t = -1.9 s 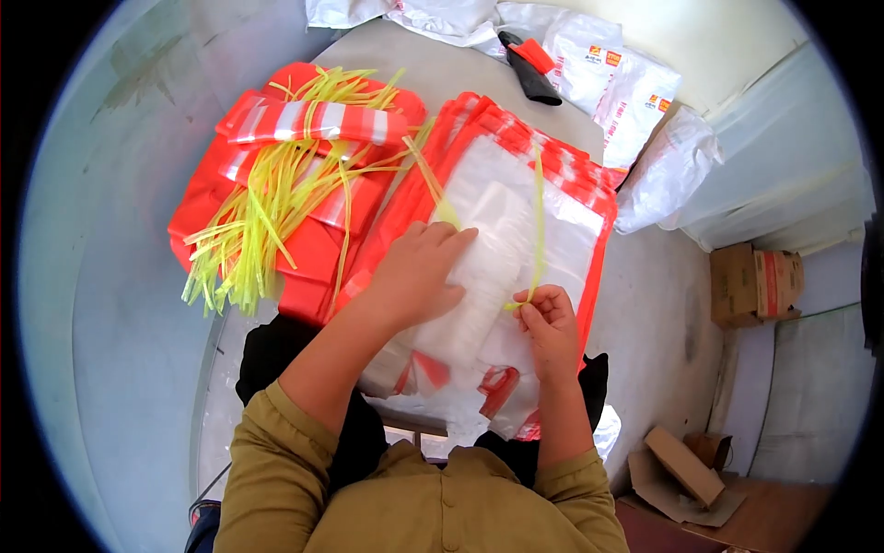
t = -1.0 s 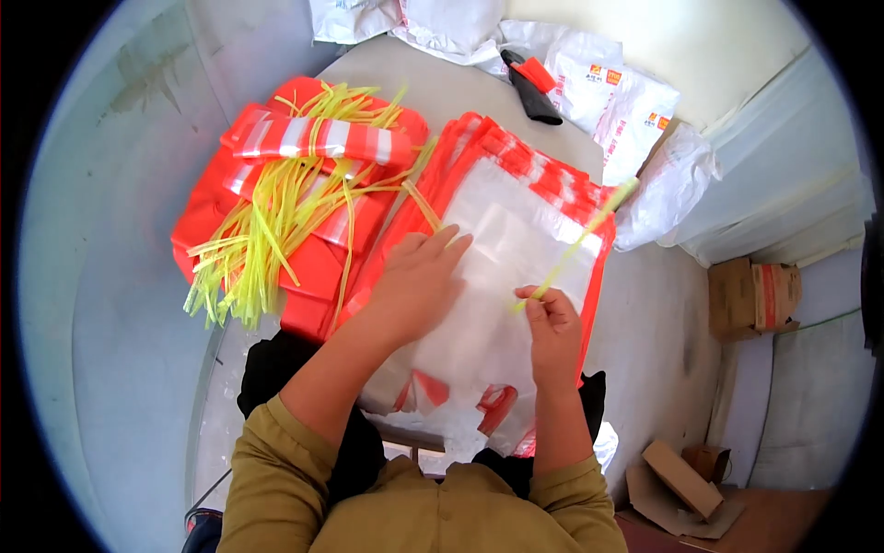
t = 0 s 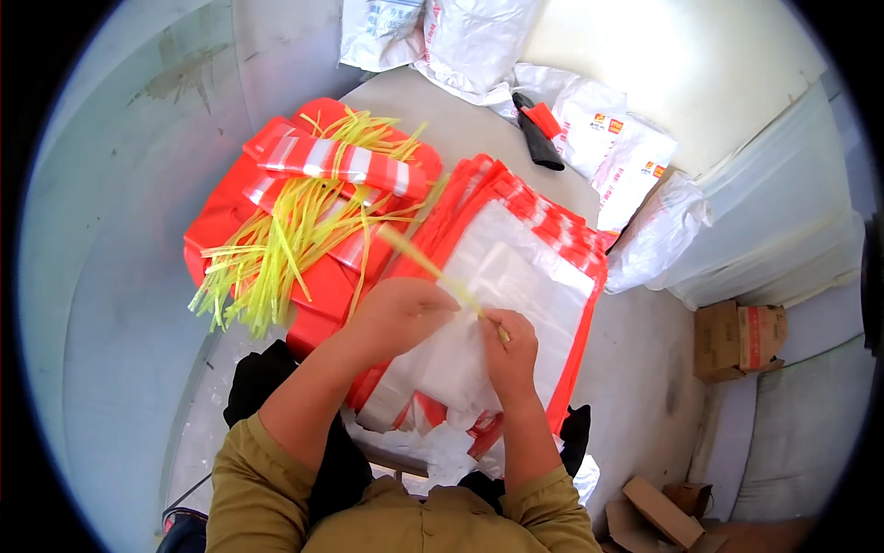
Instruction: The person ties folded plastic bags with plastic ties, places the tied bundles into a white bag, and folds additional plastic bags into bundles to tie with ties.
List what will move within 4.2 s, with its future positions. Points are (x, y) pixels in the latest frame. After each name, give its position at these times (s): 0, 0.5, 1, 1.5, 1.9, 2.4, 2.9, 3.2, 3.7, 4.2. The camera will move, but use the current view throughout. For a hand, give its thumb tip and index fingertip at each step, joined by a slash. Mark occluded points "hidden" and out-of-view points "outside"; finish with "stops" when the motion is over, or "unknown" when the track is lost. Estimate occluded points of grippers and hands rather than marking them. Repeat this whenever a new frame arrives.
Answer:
yellow plastic tie: (459, 292) (433, 277) (498, 307) (494, 320) (487, 308) (475, 312) (475, 313) (477, 312) (467, 306) (499, 315)
left hand: (445, 317)/(450, 308) (489, 325)/(504, 302) (476, 311)/(476, 307) (474, 316)/(480, 311) (460, 306)/(476, 298) (443, 295)/(438, 296) (436, 294)/(431, 296) (444, 294)/(434, 293) (452, 298)/(440, 300) (478, 311)/(487, 304)
right hand: (485, 322)/(484, 313) (485, 317)/(478, 320) (489, 329)/(490, 317) (497, 320)/(500, 315) (491, 320)/(493, 301) (502, 332)/(498, 311) (504, 332)/(506, 326) (504, 330)/(508, 334) (480, 309)/(474, 317) (474, 316)/(470, 311)

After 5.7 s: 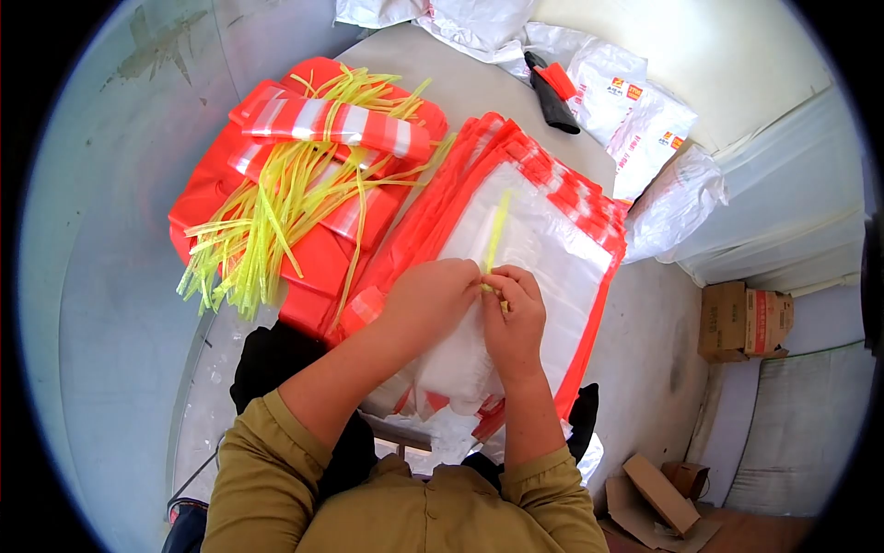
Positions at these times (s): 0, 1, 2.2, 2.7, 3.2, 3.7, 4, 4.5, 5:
folded white plastic bag bundle: (472, 312) (474, 307) (489, 340) (503, 363) (531, 379) (548, 392) (550, 426) (567, 489) (548, 462)
yellow plastic tie: (489, 270) (479, 286) (495, 324) (513, 347) (541, 361) (553, 380) (553, 420) (571, 484) (552, 459)
left hand: (473, 290)/(466, 285) (460, 277)/(455, 276) (484, 367)/(494, 331) (481, 391)/(497, 351) (503, 422)/(518, 388) (523, 439)/(529, 414) (527, 484)/(526, 468) (420, 449)/(415, 442) (382, 427)/(376, 420)
right hand: (486, 292)/(486, 279) (489, 311)/(482, 301) (520, 355)/(542, 311) (545, 342)/(558, 319) (553, 345)/(578, 316) (565, 428)/(578, 398) (547, 479)/(552, 448) (558, 509)/(563, 494) (535, 477)/(537, 472)

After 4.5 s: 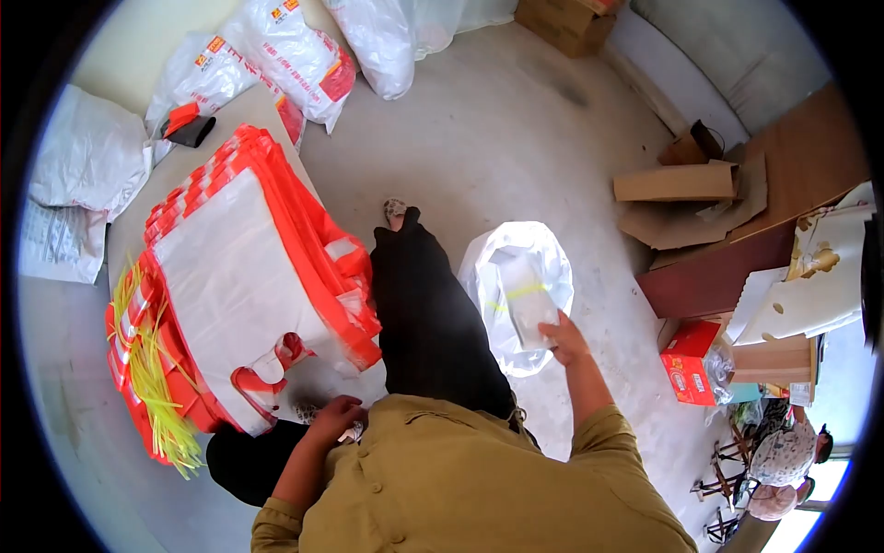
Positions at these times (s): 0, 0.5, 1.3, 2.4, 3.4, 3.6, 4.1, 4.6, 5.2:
folded white plastic bag bundle: (526, 299) (511, 287) (508, 311) hidden hidden hidden hidden hidden hidden
yellow plastic tie: (524, 292) (511, 281) (508, 311) hidden hidden hidden hidden hidden hidden
left hand: (358, 408)/(360, 405) (342, 417)/(339, 416) (347, 424)/(344, 420) (342, 434)/(340, 431) (211, 449)/(210, 451) stops
right hand: (538, 326)/(535, 305) (514, 311)/(516, 304) (480, 340)/(482, 336) (459, 255)/(455, 250) (368, 266)/(367, 258) (362, 267)/(362, 260) (362, 265)/(362, 256) (364, 262)/(354, 247) (360, 268)/(347, 248)

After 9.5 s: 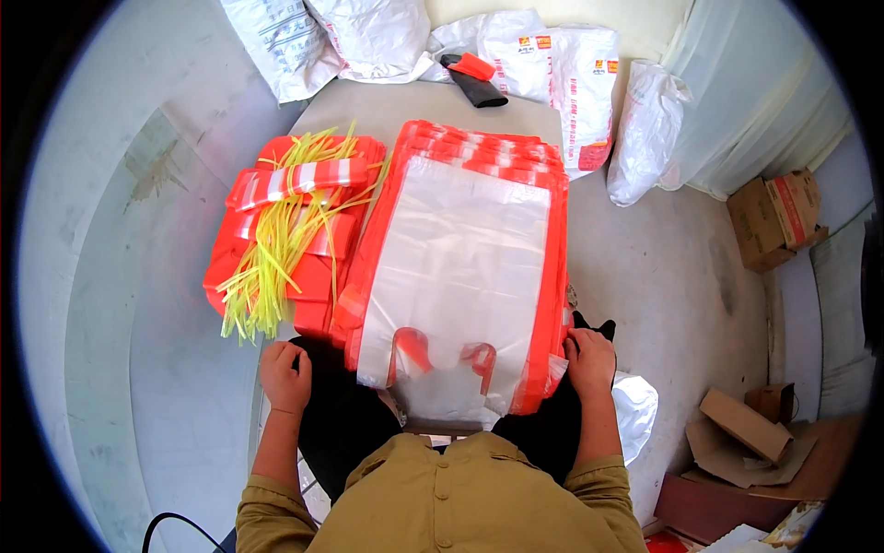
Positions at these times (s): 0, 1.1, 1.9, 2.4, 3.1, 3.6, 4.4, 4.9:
left hand: (303, 354)/(299, 357) (302, 351)/(299, 355) (297, 354)/(293, 355) (326, 349)/(320, 334) (382, 340)/(364, 308) (381, 360)/(368, 313) (428, 352)/(435, 339) (431, 335)/(436, 330)
right hand: (568, 340)/(572, 335) (586, 337)/(585, 330) (448, 355)/(439, 339) (467, 321)/(463, 311) (465, 322)/(460, 315) (454, 360)/(448, 358) (451, 356)/(450, 350) (536, 336)/(541, 309)

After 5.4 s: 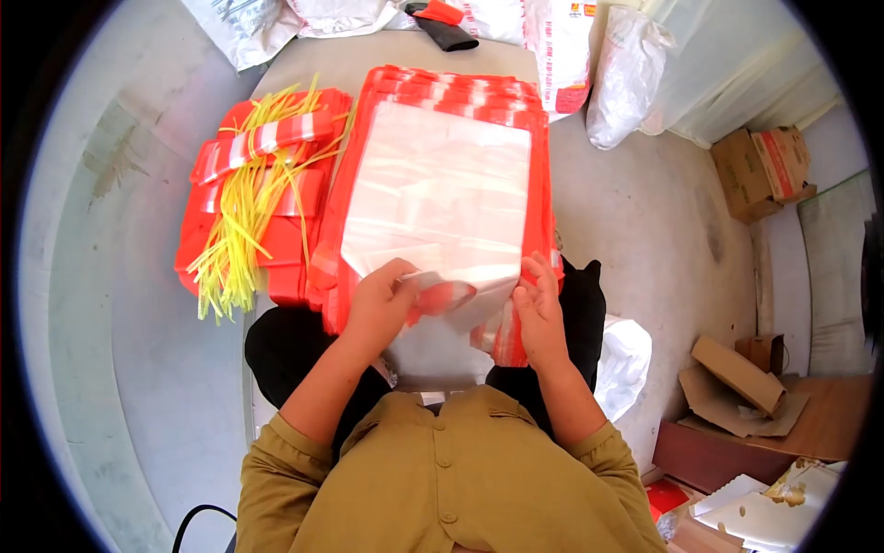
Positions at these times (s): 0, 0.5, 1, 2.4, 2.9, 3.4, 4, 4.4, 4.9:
left hand: (414, 282)/(419, 281) (413, 303)/(419, 292) (411, 310)/(422, 302) (423, 282)/(417, 280) (411, 296)/(423, 278) (412, 294)/(422, 276) (402, 282)/(416, 266) (379, 284)/(376, 265) (365, 234)/(363, 232)
right hand: (518, 290)/(525, 258) (503, 345)/(495, 333) (473, 286)/(466, 274) (456, 304)/(441, 283) (470, 311)/(449, 283) (467, 308)/(446, 280) (460, 290)/(447, 263) (473, 277)/(466, 269) (466, 206)/(470, 208)

